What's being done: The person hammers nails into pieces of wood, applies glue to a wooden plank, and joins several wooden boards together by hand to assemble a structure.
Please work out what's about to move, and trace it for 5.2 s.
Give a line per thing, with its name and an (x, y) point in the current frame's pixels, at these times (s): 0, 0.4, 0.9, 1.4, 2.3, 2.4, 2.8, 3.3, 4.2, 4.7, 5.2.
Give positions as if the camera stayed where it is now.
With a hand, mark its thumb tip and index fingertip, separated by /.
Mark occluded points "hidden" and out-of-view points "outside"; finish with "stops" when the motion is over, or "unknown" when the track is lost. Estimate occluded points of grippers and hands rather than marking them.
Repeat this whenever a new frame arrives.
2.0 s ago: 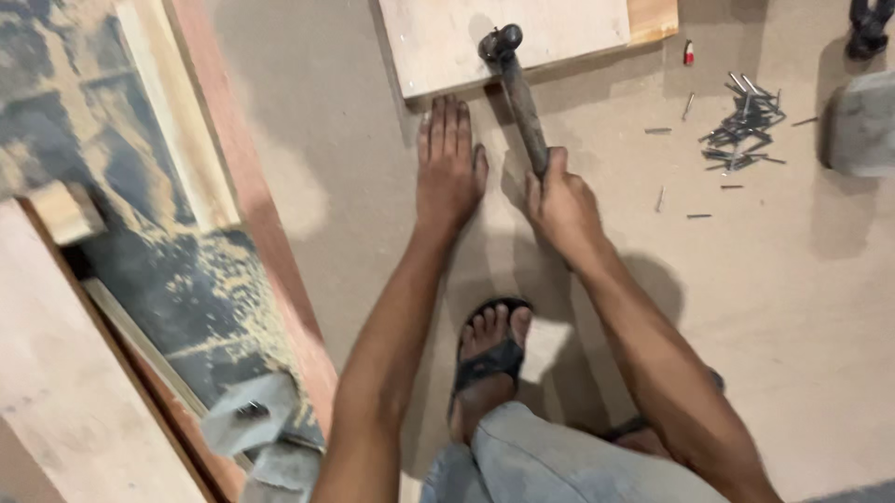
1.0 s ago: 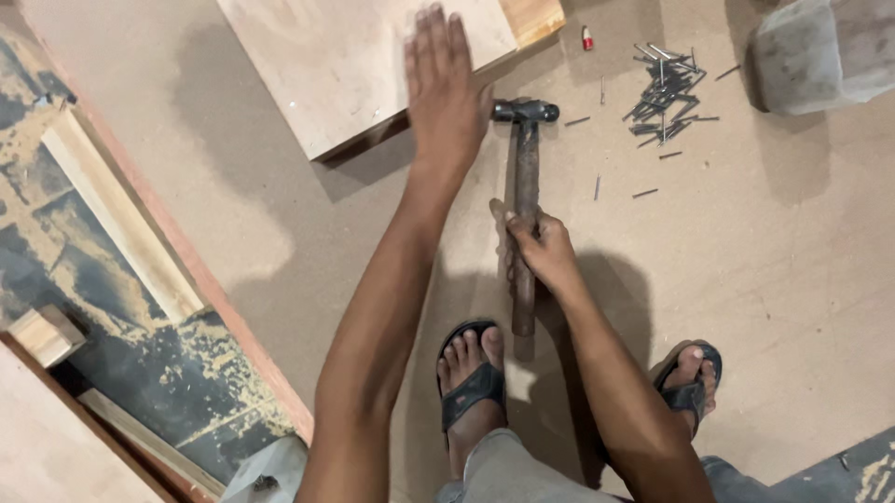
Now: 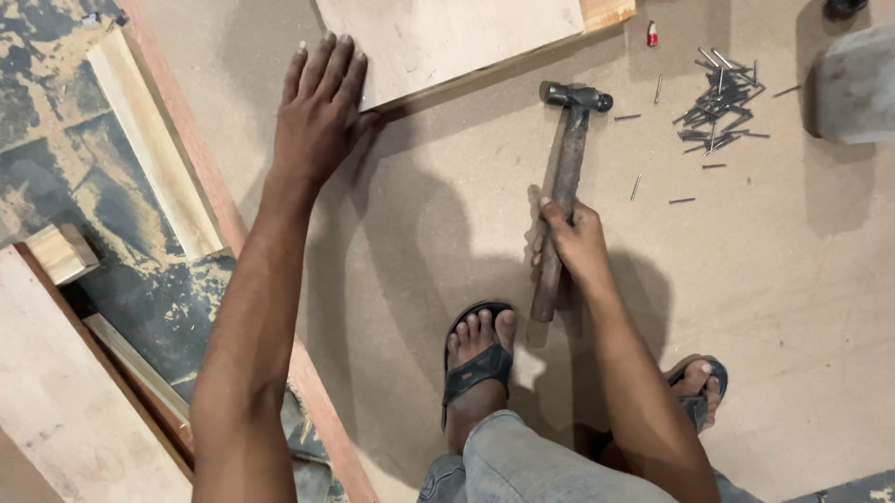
ball-peen hammer with wooden handle: (565, 182) (555, 188) (553, 194) (578, 177) (535, 214) (534, 208) (536, 214) (523, 226) (520, 255) (531, 225) (523, 228)
left hand: (375, 118)/(359, 56) (476, 75)/(469, 13) (528, 62)/outside (416, 89)/(373, 23) (411, 108)/(346, 112) (416, 107)/(357, 107) (401, 115)/(351, 69) outside (627, 162)/(645, 146) (434, 44)/(436, 34) (440, 42)/(438, 32)
right hand: (545, 199)/(541, 216) (541, 216)/(536, 220) (537, 206)/(531, 200) (558, 191)/(557, 201) (518, 229)/(514, 235) (514, 228)/(510, 232) (520, 234)/(522, 244) (512, 242)/(518, 256) (506, 252)/(511, 247) (509, 244)/(507, 257) (514, 244)/(503, 251)

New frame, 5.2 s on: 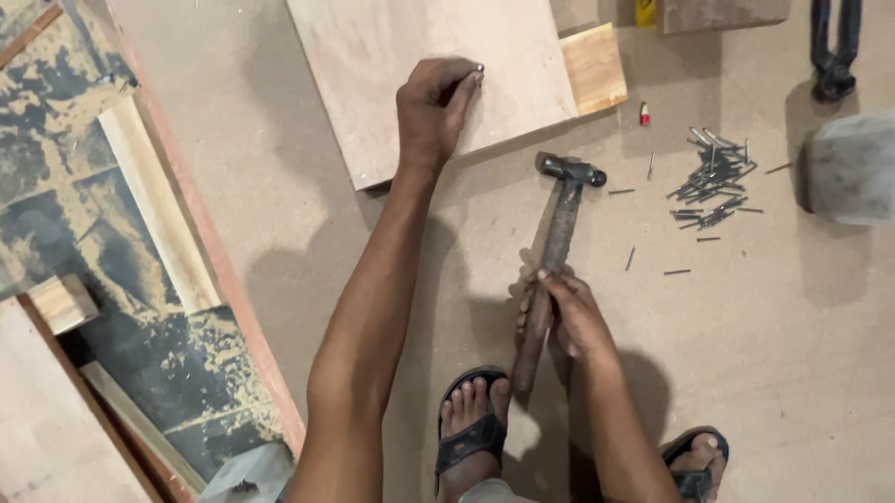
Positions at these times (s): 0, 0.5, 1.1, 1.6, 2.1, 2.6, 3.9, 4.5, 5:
ball-peen hammer with wooden handle: (554, 254) (583, 240) (560, 135) (561, 132) (558, 151) (560, 156) (591, 146) (551, 119) (553, 118)
left hand: (478, 75)/(476, 66) (482, 78)/(481, 71) (483, 84)/(482, 73) (480, 86)/(480, 75) (439, 81)/(449, 30) (446, 87)/(455, 30) (470, 116)/(467, 76) (481, 189)/(470, 141) (470, 183)/(462, 148)
right hand: (545, 270)/(533, 276) (568, 267)/(567, 268) (576, 187)/(594, 171) (573, 180)/(594, 161) (569, 196)/(587, 172) (569, 204)/(589, 179) (573, 184)/(579, 177) (557, 165)/(576, 141) (550, 173)/(568, 152)

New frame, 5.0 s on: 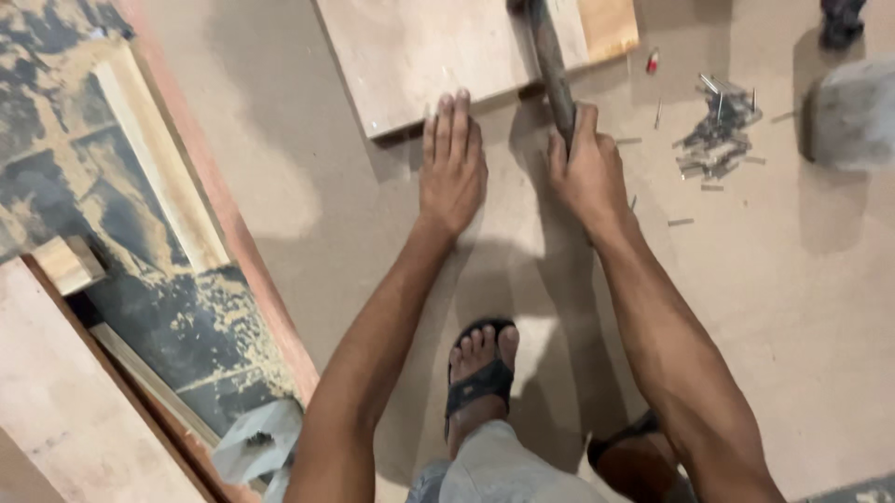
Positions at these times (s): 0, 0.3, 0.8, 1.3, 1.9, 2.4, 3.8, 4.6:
ball-peen hammer with wooden handle: (557, 91) (542, 147) (513, 163) (513, 136) (541, 231) (555, 163) (524, 75) (504, 131)
left hand: (473, 159)/(465, 123) (485, 137)/(480, 107) (681, 161)/(693, 156) (714, 160)/(727, 143) (865, 57)/outside (556, 134)/(559, 112) (428, 79)/(421, 72) (429, 86)/(424, 80)
right hand: (554, 147)/(571, 126) (531, 188)/(530, 174) (500, 204)/(505, 193) (494, 195)/(503, 186) (517, 179)/(522, 169) (528, 185)/(530, 177) (544, 154)/(560, 118) (527, 160)/(540, 133)

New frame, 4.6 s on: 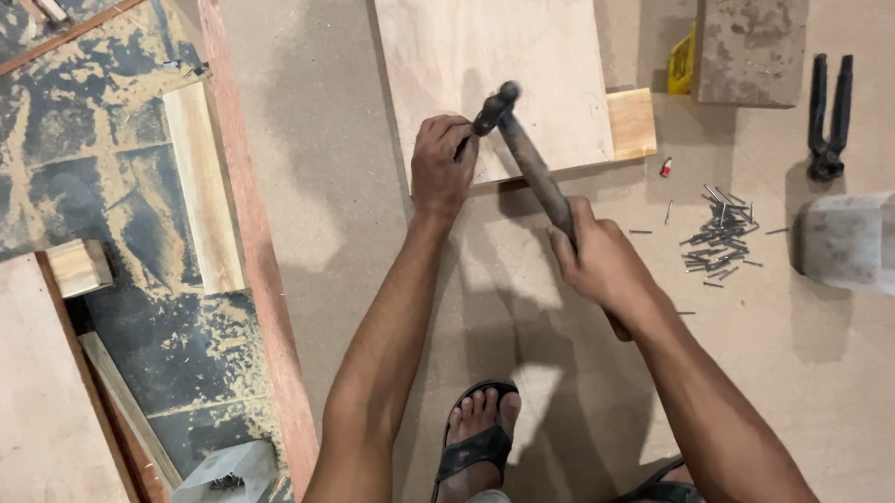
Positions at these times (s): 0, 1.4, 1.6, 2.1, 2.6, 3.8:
ball-peen hammer with wooden handle: (547, 189) (790, 164) (544, 173) (534, 185) (545, 173) hidden
left hand: (475, 137)/(472, 131) (494, 230)/(482, 189) (495, 230)/(484, 190) (496, 232)/(485, 192) (492, 232)/(482, 193) (475, 266)/(475, 238)
right hand: (565, 218)/(579, 196) (659, 182)/(640, 184) (542, 217)/(555, 212) (533, 222)/(547, 196) (543, 210)/(560, 193) (774, 239)/(809, 198)

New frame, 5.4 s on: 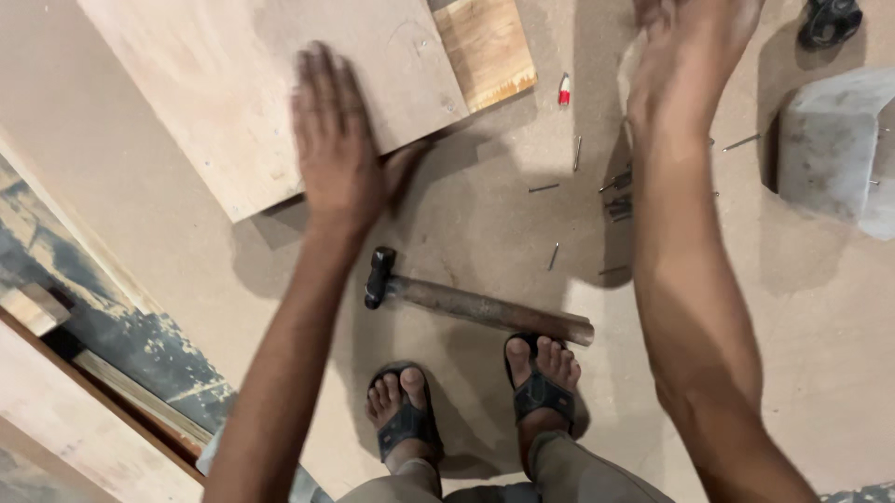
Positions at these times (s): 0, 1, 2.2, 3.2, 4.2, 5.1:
plywood panel with attached wooden blocks: (287, 77) (287, 77) (287, 77) (287, 77) (287, 77) outside
left hand: (424, 153)/(337, 67) (322, 207)/(281, 177) (283, 204)/(252, 136) (330, 259)/(271, 229) (363, 181)/(423, 136) (326, 253)/(363, 238)
right hand: outside (484, 110)/(502, 81) (486, 107)/(477, 58) (454, 96)/(448, 27) (372, 150)/(390, 92) outside

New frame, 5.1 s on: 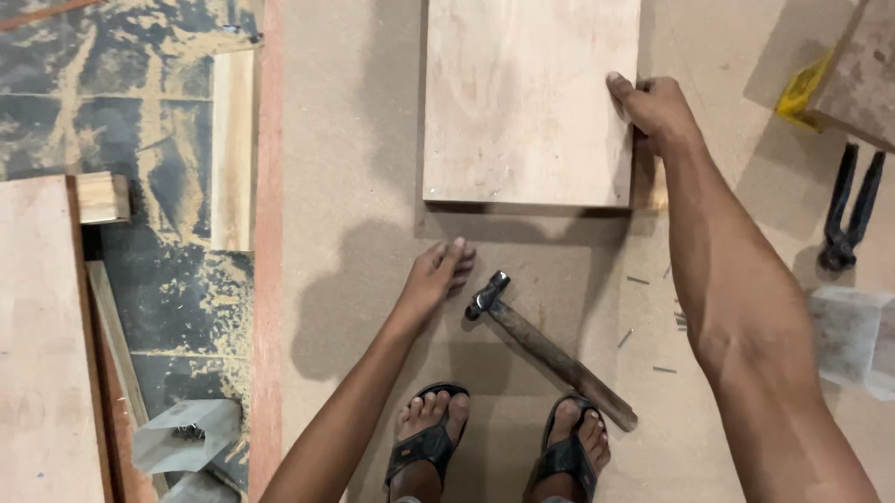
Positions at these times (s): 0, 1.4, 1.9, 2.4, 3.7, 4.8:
plywood panel with attached wooden blocks: (531, 95) (231, 330) (185, 402) outside (11, 368) (11, 368)
left hand: (458, 248)/(469, 257) outside outside outside (166, 336)/(173, 333) (316, 55)/(291, 11)
right hand: (615, 82)/(626, 102) (303, 216)/(300, 224) (143, 276)/(159, 274) (63, 324)/(89, 318) (287, 272)/(285, 245) (352, 47)/outside

